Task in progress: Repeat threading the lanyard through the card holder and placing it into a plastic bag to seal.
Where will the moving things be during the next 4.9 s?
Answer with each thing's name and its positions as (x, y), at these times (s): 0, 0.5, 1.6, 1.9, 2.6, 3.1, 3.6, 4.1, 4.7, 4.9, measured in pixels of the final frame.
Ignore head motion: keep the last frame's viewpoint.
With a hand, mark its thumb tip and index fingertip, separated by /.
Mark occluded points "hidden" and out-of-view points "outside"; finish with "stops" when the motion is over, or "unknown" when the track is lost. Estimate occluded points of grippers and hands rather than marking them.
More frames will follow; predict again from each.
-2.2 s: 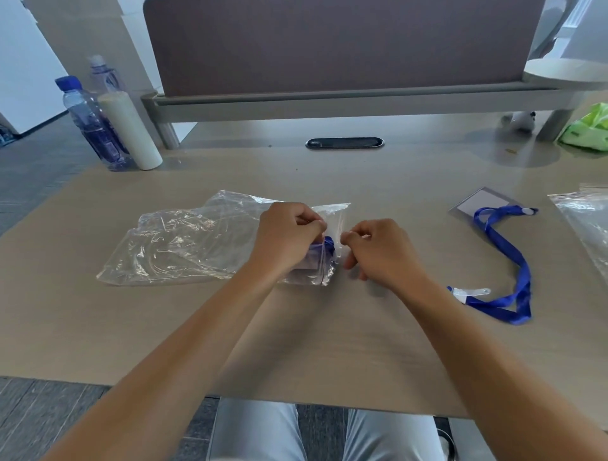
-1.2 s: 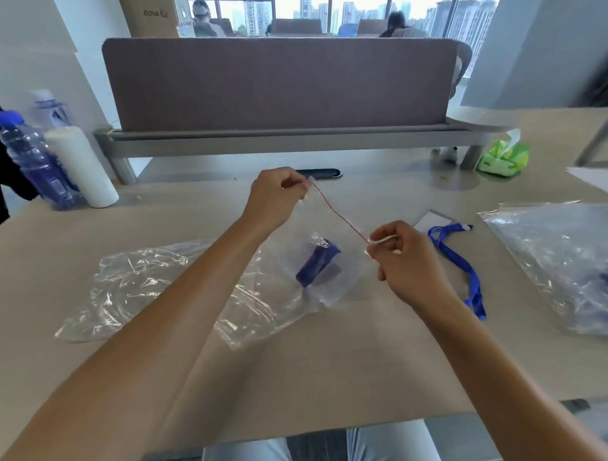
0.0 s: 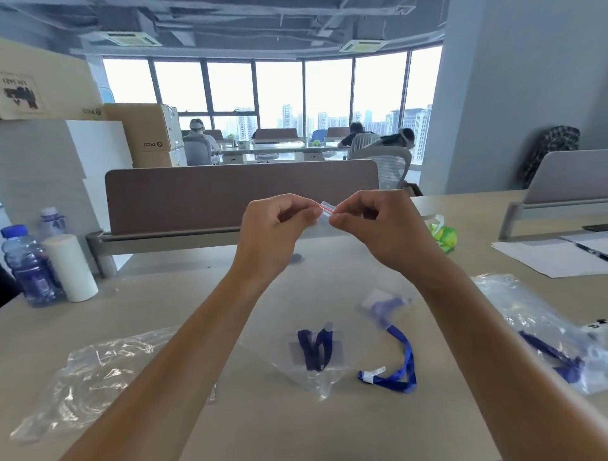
clear zip bag with blue lanyard badge: (318, 304) (323, 314) (329, 301) (341, 292) (346, 289) (398, 261) (567, 276) (531, 294) (506, 319) (506, 319)
left hand: (315, 208)/(319, 208) (311, 221)/(315, 225) (308, 220)/(311, 224) (307, 215)/(311, 218) (305, 215)/(310, 218) (341, 186)/(342, 185) (474, 184)/(478, 185) (460, 247)/(464, 247) (416, 271)/(413, 269) (379, 280)/(378, 278)
right hand: (332, 215)/(334, 219) (333, 234)/(336, 237) (373, 246)/(375, 249) (388, 242)/(390, 245) (405, 248)/(404, 249) (465, 204)/(468, 207) outside (553, 227)/(552, 227) (471, 272)/(475, 268) (426, 283)/(426, 280)

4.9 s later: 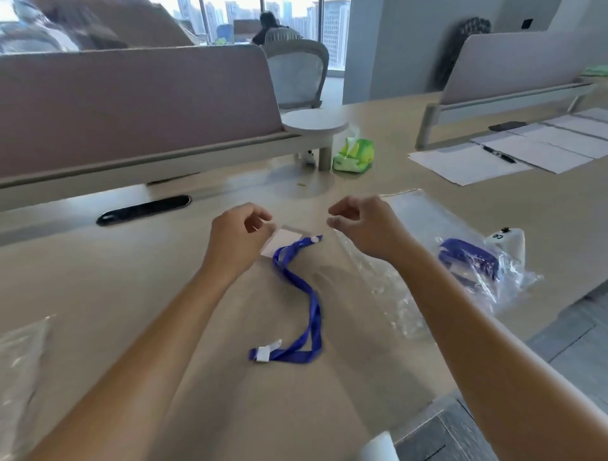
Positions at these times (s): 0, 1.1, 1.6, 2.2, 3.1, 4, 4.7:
blue lanyard: (313, 304) (329, 323) (334, 319) (334, 319) (307, 307) (285, 304) (284, 301)
clear card holder with white card: (282, 242) (271, 246) (259, 232) (266, 238) (270, 245) (243, 220) (224, 231)
left hand: (272, 224)/(271, 221) (275, 268)/(257, 247) (239, 241)/(238, 243) (239, 241)/(240, 240) (242, 232)/(242, 229) (201, 208)/(204, 205) (193, 221)/(194, 221)
right hand: (330, 219)/(331, 214) (300, 247)/(298, 254) (298, 249)/(321, 256) (316, 243)/(310, 241) (293, 213)/(271, 227) (284, 184)/(276, 190) (276, 235)/(275, 240)

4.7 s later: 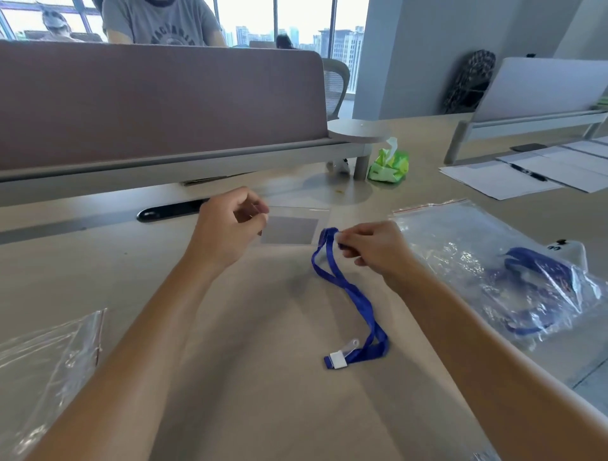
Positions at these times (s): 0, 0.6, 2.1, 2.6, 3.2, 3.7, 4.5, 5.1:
blue lanyard: (359, 301) (343, 295) (332, 305) (329, 308) (328, 309) (291, 343) (262, 305) (275, 309)
clear card holder with white card: (290, 228) (321, 225) (333, 237) (336, 240) (335, 235) (288, 216) (231, 271) (280, 279)
left hand: (263, 216)/(266, 215) (297, 215)/(299, 212) (319, 219)/(318, 206) (329, 220)/(331, 213) (330, 212)/(332, 208) (277, 199)/(278, 194) (242, 284)/(243, 275) (250, 267)/(255, 256)
right hand: (339, 236)/(338, 241) (336, 204)/(327, 179) (334, 209)/(328, 210) (331, 207)/(326, 203) (329, 208)/(331, 201) (293, 263)/(296, 244) (282, 222)/(271, 227) (299, 249)/(286, 253)

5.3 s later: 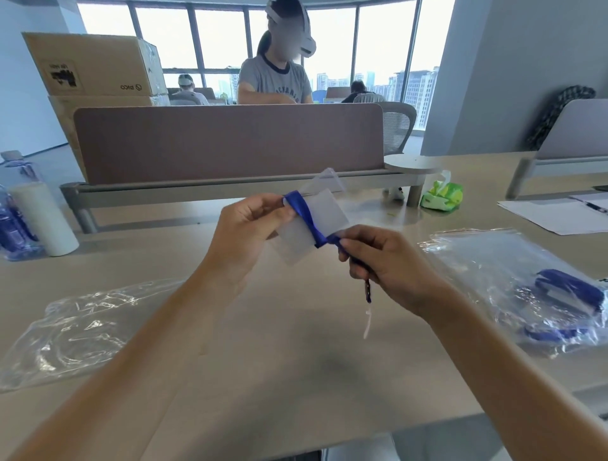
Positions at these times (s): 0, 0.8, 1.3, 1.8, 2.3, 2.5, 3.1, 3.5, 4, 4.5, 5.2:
clear zip bag: (85, 331) (85, 331) (85, 331) (85, 331) (85, 331) (85, 331) (85, 331) (98, 326) (102, 322) (119, 331) (123, 333)
blue lanyard: (313, 228) (309, 263) (307, 283) (286, 283) (257, 288) (245, 294) (229, 285) (237, 287) (225, 294) (229, 288) (224, 319)
clear card holder with white card: (312, 221) (305, 263) (312, 285) (291, 285) (259, 292) (248, 300) (241, 292) (245, 292) (230, 301) (233, 298) (213, 332)
left hand: (291, 208)/(295, 205) (309, 248)/(305, 252) (296, 273)/(298, 269) (279, 274)/(284, 272) (255, 270)/(253, 267) (240, 276)/(234, 270) (193, 296)/(176, 284) (204, 304)/(186, 310) (190, 299)/(194, 300) (213, 303)/(216, 305) (218, 300)/(217, 304)
right hand: (346, 244)/(335, 249) (330, 273)/(320, 260) (321, 251)/(313, 252) (290, 253)/(305, 235) (263, 274)/(259, 264) (250, 276)/(246, 268) (239, 264)/(243, 265) (249, 267)/(252, 268) (242, 280)/(244, 284) (235, 274)/(244, 279) (249, 300)/(246, 307)

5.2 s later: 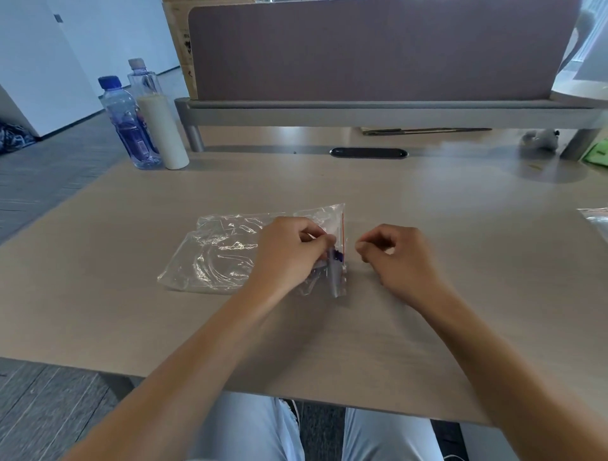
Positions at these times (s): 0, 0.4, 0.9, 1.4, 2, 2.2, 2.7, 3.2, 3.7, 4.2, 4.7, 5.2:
clear zip bag: (252, 252) (249, 249) (330, 254) (536, 159) outside outside outside outside outside outside outside outside
blue lanyard: (333, 257) (310, 250) (353, 248) (486, 233) outside outside outside (607, 299) (597, 298) outside outside outside
clear card holder with white card: (320, 268) (310, 261) (353, 256) (481, 245) outside outside outside outside (607, 313) outside outside outside
left hand: (327, 236)/(326, 240) (333, 209)/(337, 211) (348, 170)/(353, 173) (473, 48)/(479, 51) outside outside outside outside outside outside outside outside
right hand: (361, 242)/(358, 249) (335, 277)/(345, 281) (423, 243)/(425, 238) outside outside outside outside outside outside outside outside outside

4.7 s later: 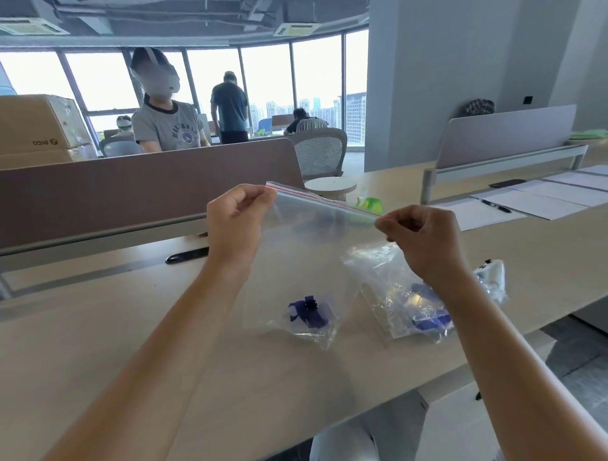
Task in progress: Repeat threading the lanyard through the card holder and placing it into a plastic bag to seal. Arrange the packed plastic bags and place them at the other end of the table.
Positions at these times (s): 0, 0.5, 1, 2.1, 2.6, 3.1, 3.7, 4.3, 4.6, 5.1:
clear zip bag: (309, 266) (347, 260) (413, 267) (419, 287) (418, 280) (418, 280) (418, 280) (409, 284) (413, 295) (412, 294)
blue lanyard: (307, 312) (347, 309) (427, 328) (456, 300) (446, 284) (446, 284) (446, 284) (449, 301) (451, 307) (450, 308)
clear card holder with white card: (313, 317) (354, 316) (431, 334) (455, 315) (454, 301) (454, 301) (454, 301) (449, 315) (452, 322) (451, 322)
clear zip bags with blue lanyard badges: (409, 306) (409, 306) (409, 306) (409, 306) (409, 306) (409, 306) (409, 306) (405, 311) (406, 319) (404, 318)
left hand: (272, 190)/(274, 191) (299, 185)/(299, 186) (345, 177)/(349, 180) (352, 244)/(346, 236) (297, 291)/(292, 282) (298, 282)/(291, 275) (313, 250)/(309, 253) (369, 244)/(341, 255) (373, 254)/(343, 264) (371, 257)/(361, 264)
right hand: (379, 218)/(383, 225) (426, 205)/(426, 207) (517, 174)/(512, 173) (404, 226)/(417, 218) (319, 302)/(324, 285) (310, 292)/(320, 276) (363, 248)/(367, 247) (413, 240)/(437, 237) (403, 241)/(426, 253) (408, 245)/(423, 247)

